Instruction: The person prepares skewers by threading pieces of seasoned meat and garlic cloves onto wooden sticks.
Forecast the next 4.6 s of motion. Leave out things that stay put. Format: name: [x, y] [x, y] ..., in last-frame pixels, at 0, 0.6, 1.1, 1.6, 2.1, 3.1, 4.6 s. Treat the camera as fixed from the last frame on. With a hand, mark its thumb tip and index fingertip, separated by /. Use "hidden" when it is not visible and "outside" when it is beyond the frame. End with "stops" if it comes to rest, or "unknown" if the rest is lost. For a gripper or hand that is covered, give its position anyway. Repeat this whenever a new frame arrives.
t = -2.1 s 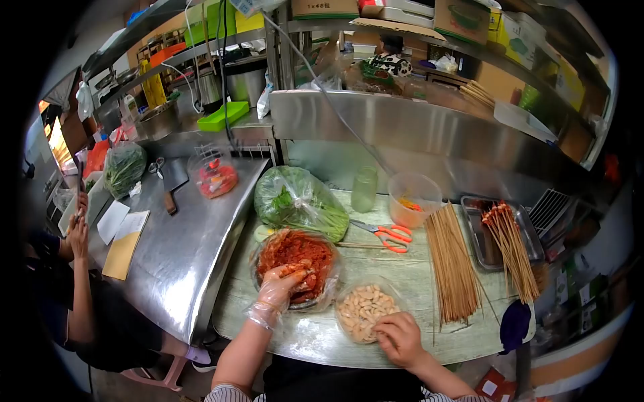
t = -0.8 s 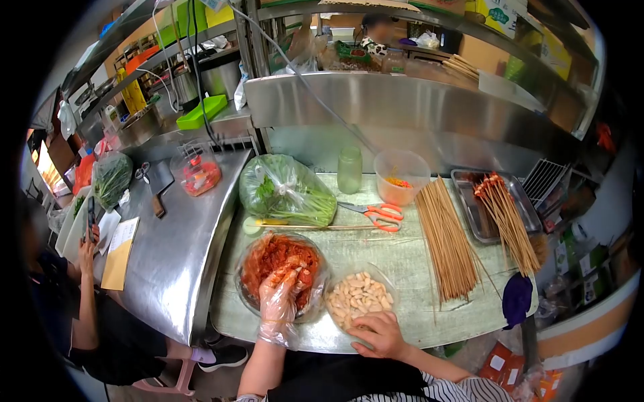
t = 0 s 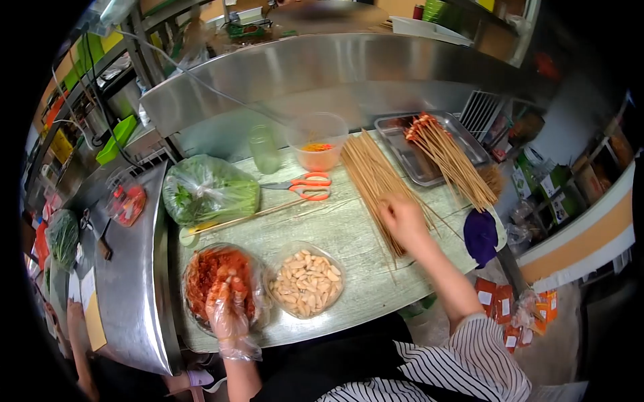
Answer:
pair of wooden skewers: hidden [386, 182] [378, 181] [370, 267] [349, 298] [341, 312] [289, 301]
piece of red seasoned meat: hidden hidden hidden [210, 286] [209, 298] [217, 293] [178, 291]
left hand: [224, 287]/[222, 276] [221, 288]/[218, 277] [223, 287]/[221, 277] [221, 291]/[221, 279] [213, 296]/[214, 282] [220, 293]/[220, 280] [195, 288]/[194, 274]
right hand: [383, 208]/[384, 203] [385, 186]/[393, 187] [377, 173]/[374, 176] [318, 283]/[319, 286] [326, 303]/[318, 296] [294, 317]/[290, 309] [273, 300]/[268, 297]

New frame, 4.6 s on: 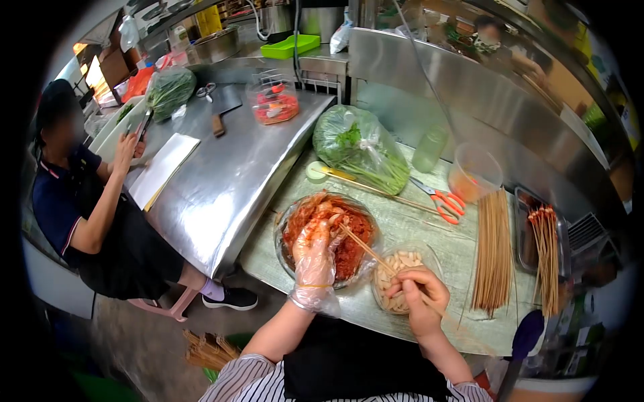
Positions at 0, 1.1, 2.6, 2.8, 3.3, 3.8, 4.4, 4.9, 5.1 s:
pair of wooden skewers: [415, 290] [545, 264] [537, 266] stops
piece of red seasoned meat: [336, 220] [536, 219] [531, 220] stops
left hand: [322, 223]/[326, 210] [317, 228]/[315, 212] [333, 227]/[331, 210] [335, 228]/[333, 210] [331, 231]/[330, 216] [329, 230]/[329, 218] [335, 230]/[334, 214] [332, 230]/[330, 214] [333, 232]/[334, 222]
right hand: [406, 282]/[400, 277] [554, 246]/[550, 241] [519, 230]/[550, 210] [505, 289]/[526, 284] [448, 307]/[449, 308] [458, 297]/[463, 286] [483, 300]/[494, 294] [444, 314]/[444, 315] [445, 312]/[443, 312]

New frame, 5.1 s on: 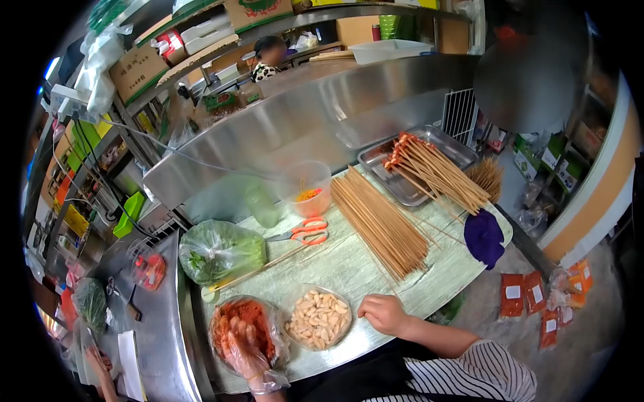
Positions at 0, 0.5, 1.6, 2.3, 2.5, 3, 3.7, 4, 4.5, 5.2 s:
bundle of bare wooden skewers: [380, 223] [380, 223] [370, 215] [378, 209] [385, 217] [471, 149] [387, 214] [368, 198] [374, 216] [374, 224]
right hand: [367, 312]/[364, 314] [370, 299]/[366, 293] [380, 248]/[394, 211] [401, 236]/[412, 221] [402, 246]/[406, 242] [418, 223]/[425, 208] [398, 261]/[400, 260] [382, 232]/[384, 232] [388, 248]/[392, 221] [379, 246]/[383, 222]

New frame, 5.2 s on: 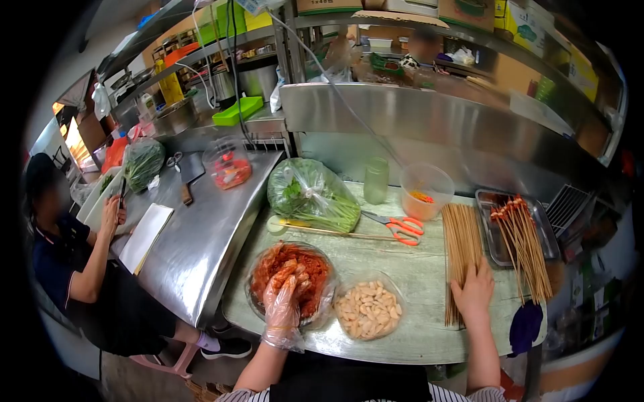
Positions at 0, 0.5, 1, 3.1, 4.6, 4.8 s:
right hand: [457, 280]/[473, 262] [442, 276]/[438, 267] [441, 275]/[438, 267] unknown

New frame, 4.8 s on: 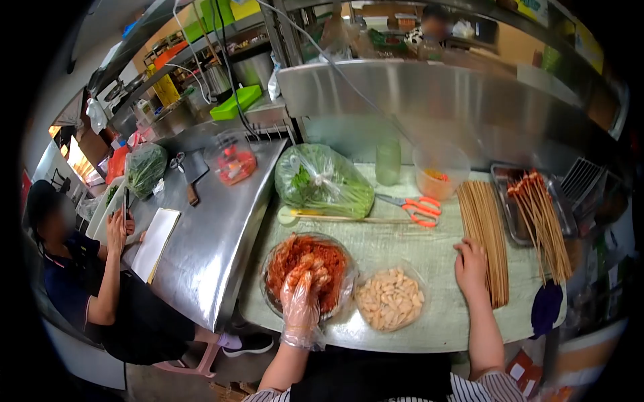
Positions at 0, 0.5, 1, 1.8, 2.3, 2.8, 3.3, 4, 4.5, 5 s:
clear plastic tub of garlic cloves: [389, 297] [389, 297] [389, 297] [393, 299] [397, 283] stops
right hand: [461, 258]/[459, 250] [462, 257]/[458, 248] [476, 254]/[476, 249] [425, 297]/[420, 270] [446, 271]/[444, 256] [536, 328]/[545, 322] [552, 333]/[557, 332] [567, 353]/[587, 326] [558, 315]/[544, 346] unknown

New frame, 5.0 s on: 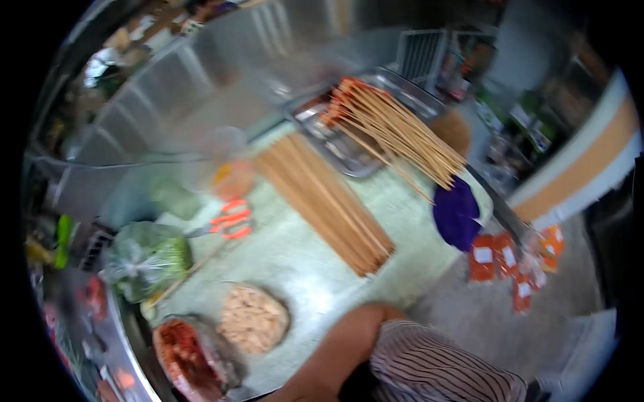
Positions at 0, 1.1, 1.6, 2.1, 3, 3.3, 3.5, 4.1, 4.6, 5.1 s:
pair of wooden skewers: hidden [326, 183] [215, 285] [232, 308] [239, 315] [238, 318] [240, 317] [237, 318] [244, 296] [235, 270]

